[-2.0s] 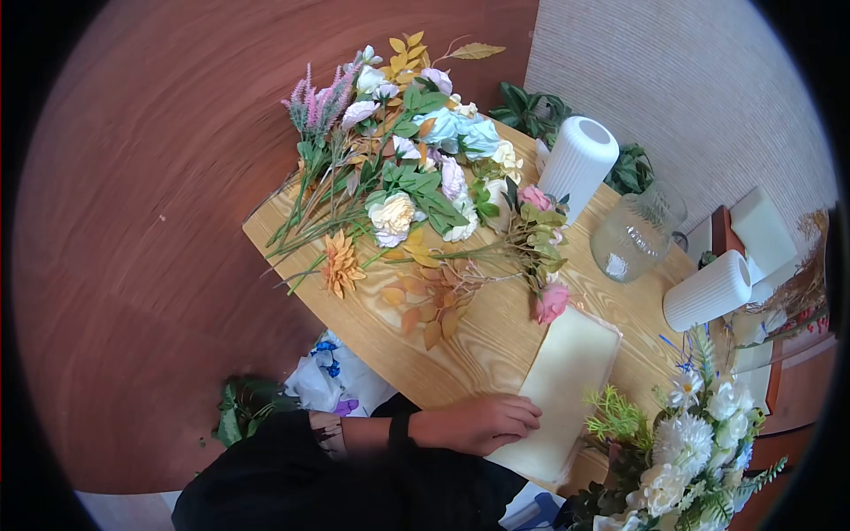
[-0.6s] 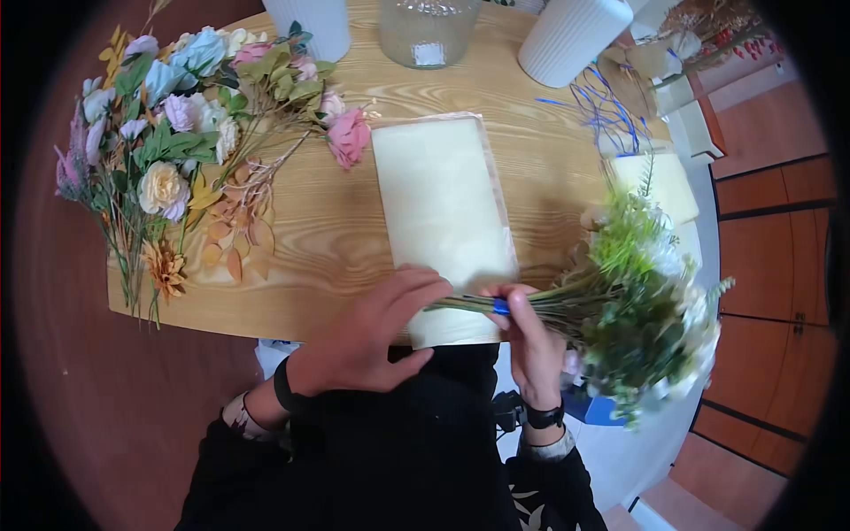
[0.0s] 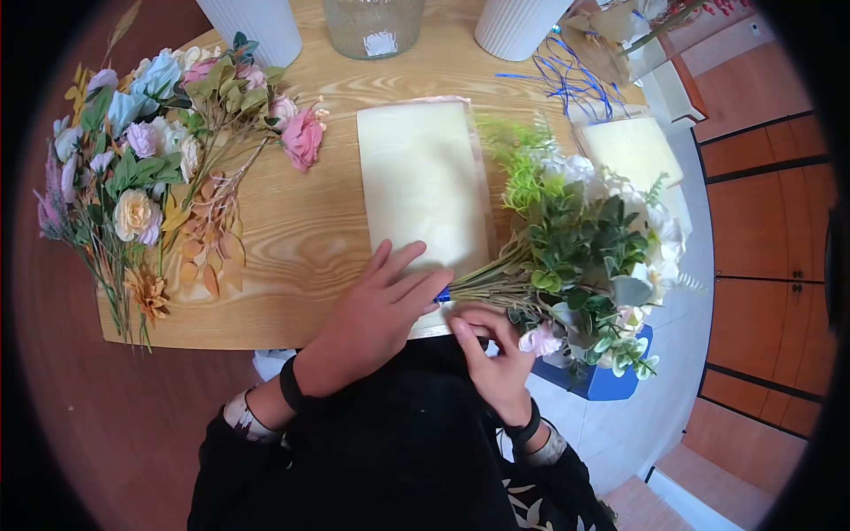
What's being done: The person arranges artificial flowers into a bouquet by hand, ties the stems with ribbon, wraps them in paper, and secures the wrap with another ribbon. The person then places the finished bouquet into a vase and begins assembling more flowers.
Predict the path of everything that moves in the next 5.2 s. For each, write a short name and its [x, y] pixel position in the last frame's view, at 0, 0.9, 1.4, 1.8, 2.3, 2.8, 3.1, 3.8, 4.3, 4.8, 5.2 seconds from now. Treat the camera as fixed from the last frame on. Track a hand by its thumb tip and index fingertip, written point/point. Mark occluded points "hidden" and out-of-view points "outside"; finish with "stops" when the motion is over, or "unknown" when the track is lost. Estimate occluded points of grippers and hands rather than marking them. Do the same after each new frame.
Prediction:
ribbon-tied flower bouquet: [578, 259] [570, 252] [559, 250] [565, 253] [576, 254] [590, 244] [587, 261] [569, 85] [515, 94] [522, 126] [512, 121]
cream wrapping paper sheet: [425, 212] [423, 206] [423, 222] [422, 221] [462, 290] stops
left hand: [421, 308]/[447, 273] [429, 337]/[434, 301] [416, 346]/[425, 314] [404, 329]/[416, 310] [412, 324]/[423, 306] [459, 312]/[474, 286] [481, 285]/[491, 251] [459, 181]/[466, 137] [403, 137]/[410, 130] [417, 163]/[437, 157] [412, 198]/[417, 173]
right hand: [461, 324]/[463, 315] [462, 343]/[465, 328] [467, 338]/[461, 320] [471, 330]/[469, 316] [472, 332]/[494, 316] [455, 340]/[486, 306] [503, 370]/[524, 322] [539, 148]/[541, 88] [518, 139]/[510, 89] [525, 269]/[513, 226] [505, 222]/[486, 184]

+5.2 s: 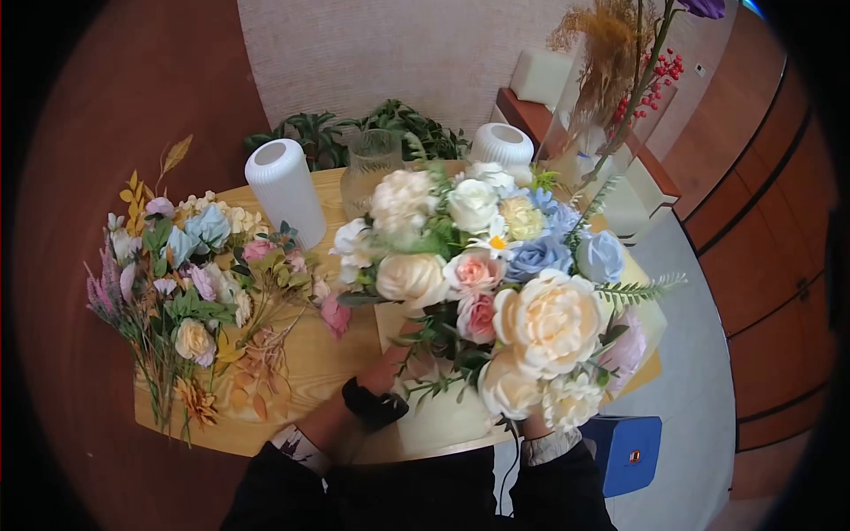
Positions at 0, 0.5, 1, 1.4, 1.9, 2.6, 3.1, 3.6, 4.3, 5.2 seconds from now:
ribbon-tied flower bouquet: [485, 292] [495, 301] [492, 293] [504, 297] [504, 303] [478, 278] [454, 263] [449, 267] [585, 397] [552, 392]
left hand: [417, 356]/[420, 337] [409, 360]/[412, 343] [445, 340]/[448, 325] [438, 345]/[441, 331] [419, 342]/[421, 330] [426, 315]/[425, 304] [409, 339]/[412, 325] [438, 353]/[443, 330] [455, 449]/[462, 433] [417, 453]/[438, 407]
right hand: [481, 370]/[468, 344] [510, 406]/[493, 386] [507, 389]/[488, 372] [524, 405]/[505, 391] [517, 359]/[494, 348] [496, 325]/[473, 317] unknown

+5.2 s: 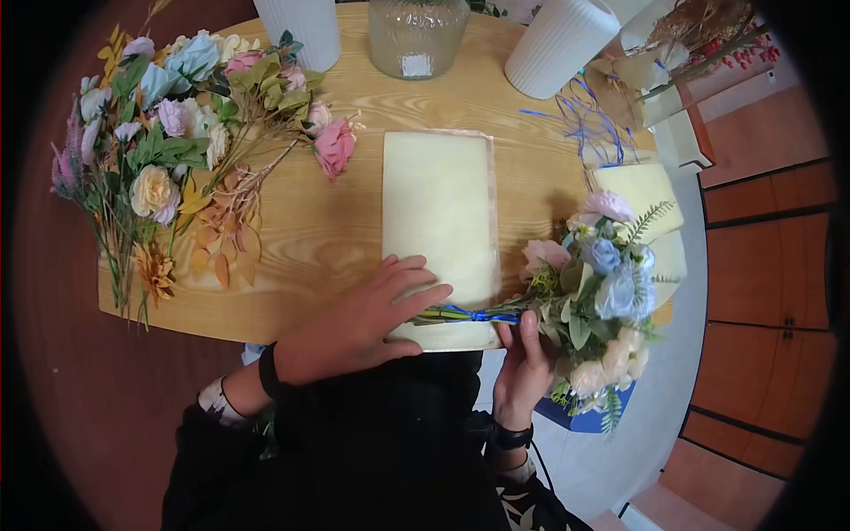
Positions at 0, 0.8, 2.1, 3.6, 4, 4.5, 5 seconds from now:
ribbon-tied flower bouquet: [584, 305] [579, 311] [579, 317] [570, 322] [569, 318] [576, 323] [584, 319]
cream wrapping paper sheet: [440, 236] [440, 236] [466, 262] [463, 250] [462, 254] [463, 257] [421, 239]
left hand: [413, 350]/[454, 292] [414, 357]/[452, 301] [458, 361]/[472, 337] [402, 326]/[454, 315] [406, 332]/[452, 328] [412, 329]/[460, 326] [427, 342]/[456, 303]
right hand: [531, 318]/[546, 300] [521, 326]/[514, 327] [488, 361]/[493, 348] [489, 325]/[461, 340] [509, 339]/[491, 346] [460, 386]/[473, 378] [488, 349]/[491, 313]

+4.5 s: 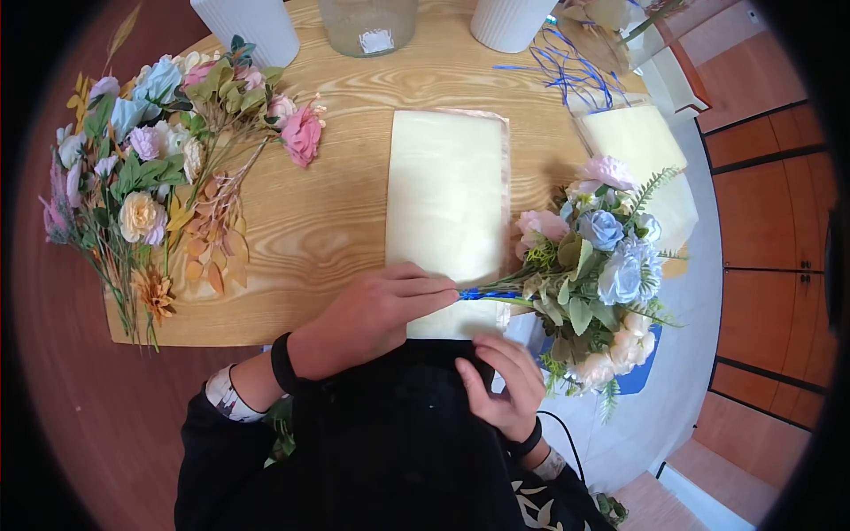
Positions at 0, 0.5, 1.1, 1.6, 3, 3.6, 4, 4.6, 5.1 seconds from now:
ribbon-tied flower bouquet: [582, 279] [590, 274] [575, 259] [562, 261] [572, 278] [570, 274] [571, 272] [575, 272] [578, 270]
cream wrapping paper sheet: [448, 223] [400, 211] [415, 216] [428, 215] [428, 215] [432, 213] stops
left hand: [406, 307]/[455, 297] [423, 319]/[446, 273] [390, 323]/[425, 277] [385, 314]/[425, 294] [418, 336]/[443, 304] [415, 326]/[419, 312] [405, 329]/[408, 316] [405, 300]/[406, 300] [428, 320]/[443, 301]
right hand: [466, 362]/[477, 352] [491, 319]/[487, 279] [494, 310]/[475, 276] [481, 299]/[462, 280] [492, 315]/[475, 299] [482, 303]/[477, 293] [488, 307]/[480, 296] [486, 295]/[484, 293] [482, 289]/[483, 287]

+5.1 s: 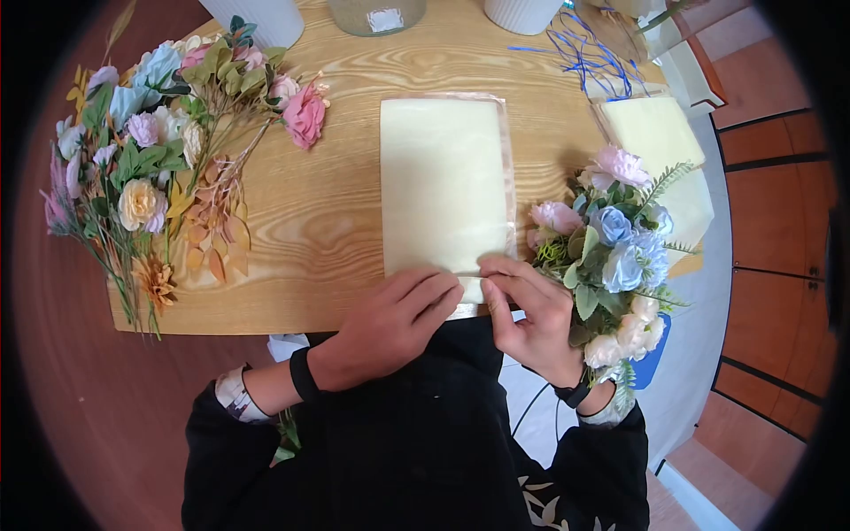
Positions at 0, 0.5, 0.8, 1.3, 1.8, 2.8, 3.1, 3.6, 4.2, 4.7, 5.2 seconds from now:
ribbon-tied flower bouquet: [595, 265] [599, 269] [600, 270] [605, 265] [608, 267] [610, 252] [612, 247] [611, 243] [622, 236] [648, 207] [652, 171]
cream wrapping paper sheet: [448, 202] [444, 204] [444, 204] [460, 205] [453, 209] [439, 209] [455, 211] [438, 210] [444, 200] [459, 157] [419, 156]
left hand: [436, 312]/[453, 293] [436, 303]/[450, 290] [436, 302]/[449, 292] [432, 304]/[455, 280] [434, 298]/[450, 286] [435, 299]/[435, 289] [462, 298]/[441, 287] [450, 285]/[425, 271] [436, 281]/[428, 266] [440, 240]/[433, 230] [408, 239]/[405, 226]
right hand: [494, 282]/[495, 280] [504, 311]/[489, 290] [503, 309]/[486, 278] [509, 306]/[492, 269] [503, 309]/[494, 274] [497, 288]/[492, 277] [498, 293]/[482, 277] [493, 282]/[480, 255] [502, 287]/[499, 272] [502, 238]/[506, 230] [489, 190]/[490, 184]

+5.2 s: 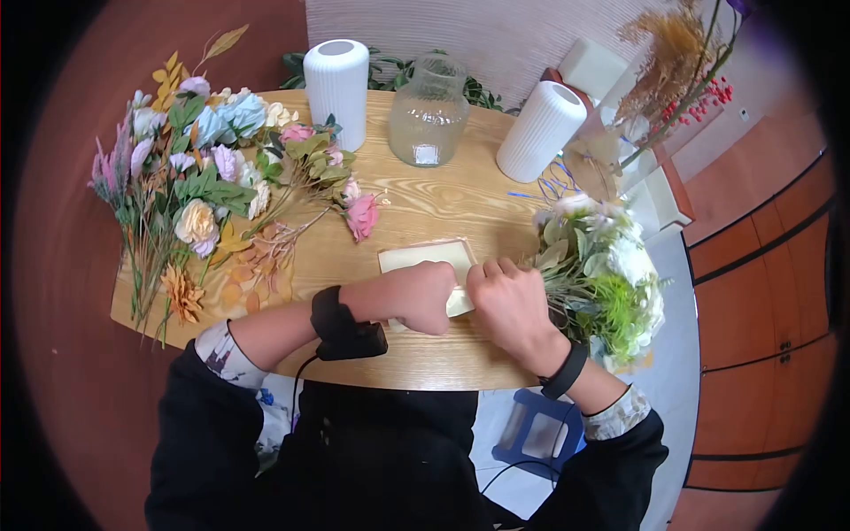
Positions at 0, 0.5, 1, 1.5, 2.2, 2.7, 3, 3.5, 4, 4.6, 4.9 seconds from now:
ribbon-tied flower bouquet: [591, 281] [600, 272] [602, 273] [606, 261] [608, 261] [612, 283] [611, 280] [605, 286] [600, 294] [601, 297] [605, 284]
cream wrapping paper sheet: [445, 265] [468, 273] [478, 281] [479, 276] [477, 289] [496, 267] [503, 273] [491, 291] [488, 299] [483, 312] [466, 295]
left hand: [428, 319]/[426, 311] [442, 298]/[444, 287] [446, 299]/[450, 292] [452, 315]/[455, 304] [451, 311]/[457, 303] [435, 292]/[442, 266] [448, 271]/[456, 250] [440, 276]/[457, 264] [446, 288]/[457, 277] [460, 321]/[480, 280] [444, 309]/[445, 299]
right hand: [485, 294]/[487, 290] [487, 304]/[488, 296] [496, 306]/[499, 298] [497, 294]/[495, 284] [500, 292]/[499, 288] [530, 296]/[529, 285] [529, 291]/[532, 284] [516, 300]/[525, 297] [500, 312]/[517, 307] [483, 319]/[490, 310] [487, 296]/[490, 287]

